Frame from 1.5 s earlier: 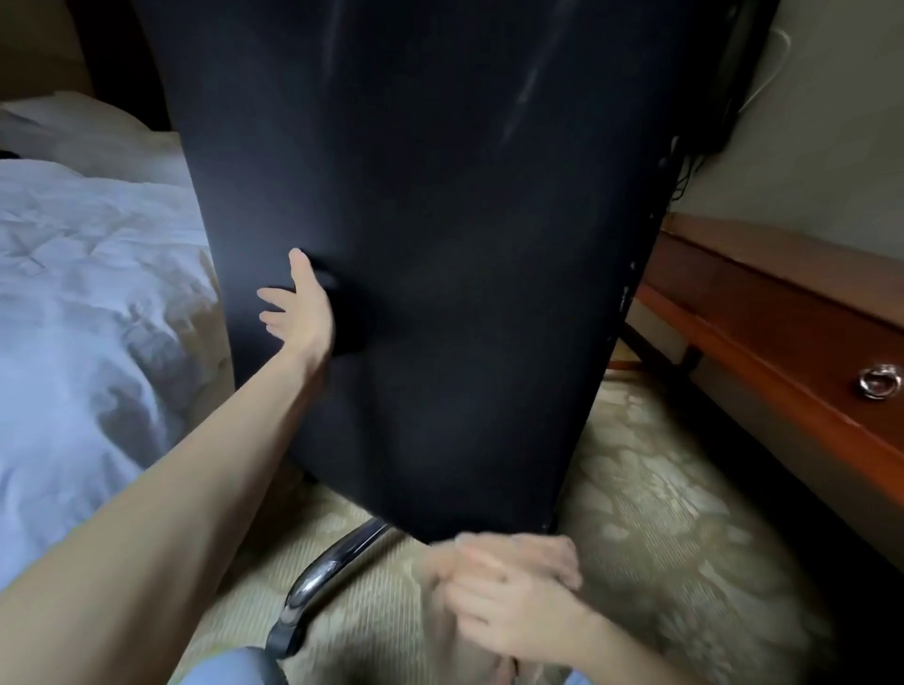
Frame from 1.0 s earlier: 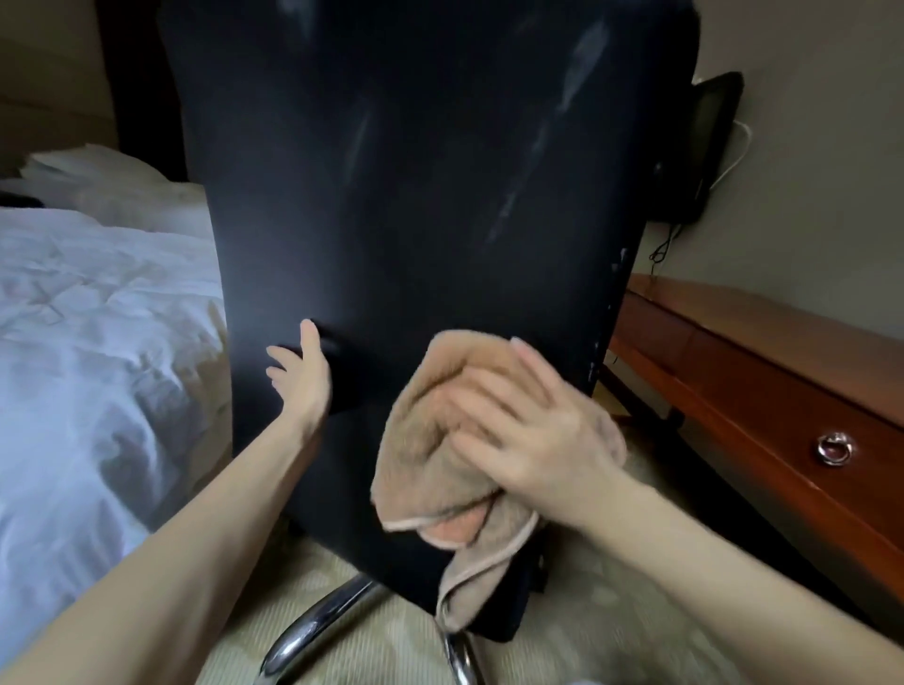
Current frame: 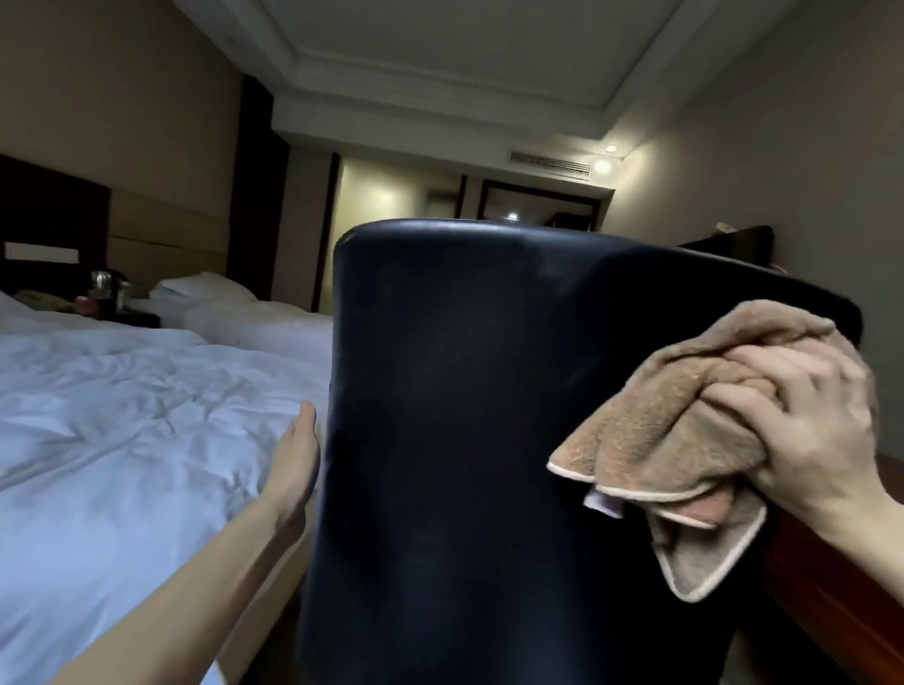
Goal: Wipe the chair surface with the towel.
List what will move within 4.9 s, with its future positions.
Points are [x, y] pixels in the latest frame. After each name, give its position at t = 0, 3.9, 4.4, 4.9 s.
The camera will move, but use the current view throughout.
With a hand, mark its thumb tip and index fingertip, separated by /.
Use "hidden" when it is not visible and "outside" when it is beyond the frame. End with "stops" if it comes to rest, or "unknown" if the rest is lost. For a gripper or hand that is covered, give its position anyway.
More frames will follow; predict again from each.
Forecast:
brown towel: [706, 431] hidden hidden [600, 298]
black office chair: [537, 537] [507, 293] [535, 302] [482, 320]
left hand: [300, 404]/[300, 417] [296, 208]/[322, 212] [457, 210]/[453, 252] [415, 230]/[417, 259]

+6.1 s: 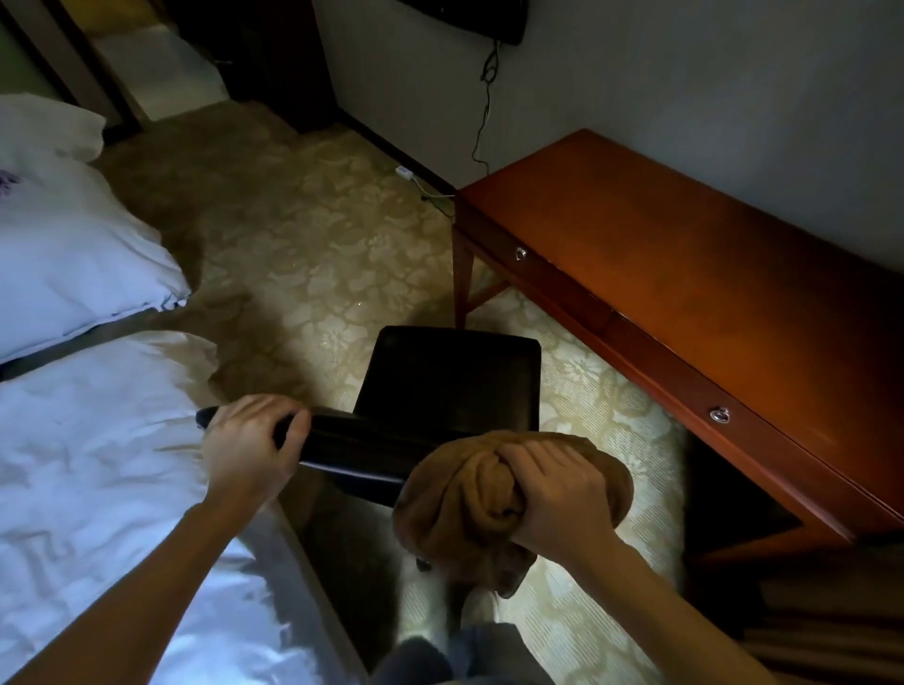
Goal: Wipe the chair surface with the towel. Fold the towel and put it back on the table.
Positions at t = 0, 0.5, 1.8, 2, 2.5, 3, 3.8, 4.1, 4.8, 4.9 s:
brown towel: [497, 501] [456, 460] [406, 414] [506, 384] [619, 334] [568, 226] [361, 81] [329, 81] [282, 37] [299, 32]
black office chair: [424, 445] [396, 404] [415, 369] [471, 360] [550, 330] [542, 309] [567, 265] stops
left hand: [299, 405]/[298, 414] [309, 364]/[308, 365] [351, 264]/[367, 276] [427, 251]/[435, 264] [533, 213]/[535, 209] [511, 161]/[515, 166] [350, 71]/[360, 74] [321, 27]/[320, 38] [283, 18]/[286, 33] [302, 22]/[300, 28]
right hand: [486, 483]/[504, 453] [457, 447]/[480, 428] [427, 396]/[455, 414] [519, 371]/[555, 381] [639, 344]/[668, 318] [593, 195]/[595, 178] [362, 32]/[394, 62] [348, 64]/[363, 63] [300, 2]/[297, 17] outside/[309, 14]

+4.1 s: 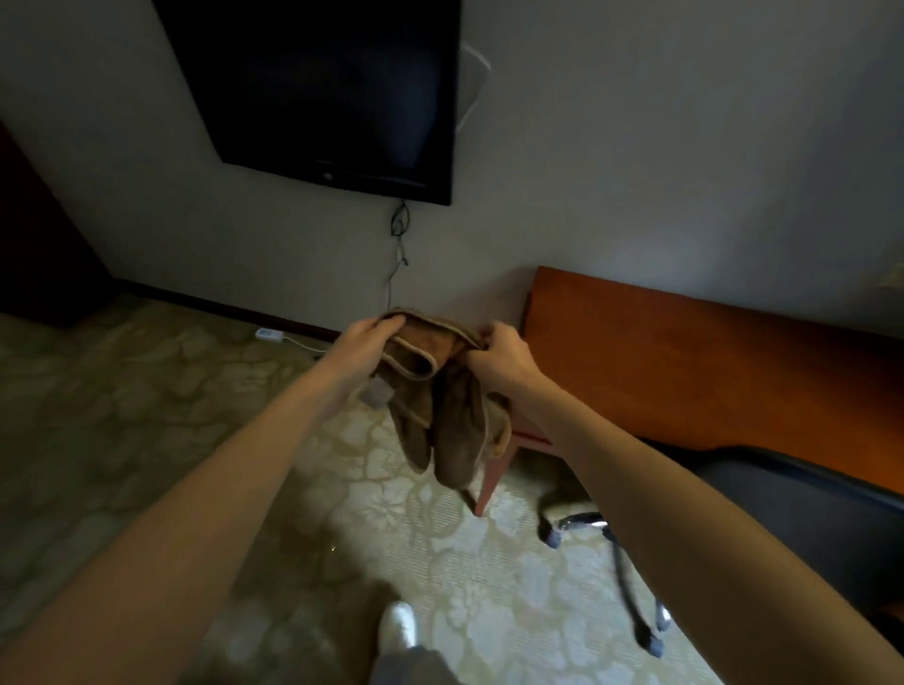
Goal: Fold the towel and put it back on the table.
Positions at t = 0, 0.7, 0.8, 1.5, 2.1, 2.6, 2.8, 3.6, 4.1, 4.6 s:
brown towel: [441, 395] [199, 311] [219, 291] [341, 215] [447, 166] [538, 194] [585, 180] [695, 216] [732, 229] [792, 202]
left hand: [398, 320]/[410, 340] [175, 270]/[183, 290] [194, 261]/[198, 272] [337, 163]/[347, 175] [491, 102]/[482, 120] [591, 164]/[574, 193] [610, 177]/[592, 221] [711, 175]/[699, 171] [755, 172]/[754, 175] [796, 159]/[798, 160]
right hand: [459, 358]/[471, 346] [204, 242]/[198, 262] [215, 229]/[212, 250] [361, 172]/[364, 181] [465, 141]/[454, 170] [595, 145]/[583, 138] [627, 136]/[618, 131] [789, 219]/[781, 228] [831, 253]/[826, 257] [903, 223]/outside

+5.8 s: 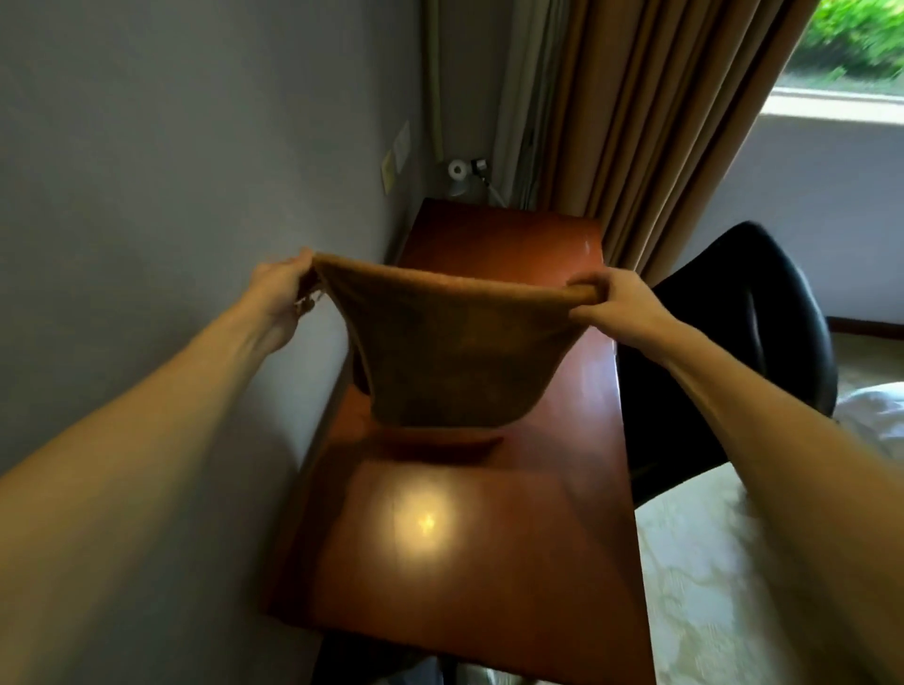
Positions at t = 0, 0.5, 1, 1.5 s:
brown towel: [452, 343] [462, 298] [479, 572] [479, 573]
left hand: [312, 253]/[316, 265] [312, 238]/[324, 251] [348, 525]/[345, 553] [378, 486]/[374, 484]
right hand: [571, 312]/[567, 288] [606, 255]/[597, 250] [613, 648]/[616, 645] [597, 555]/[599, 537]

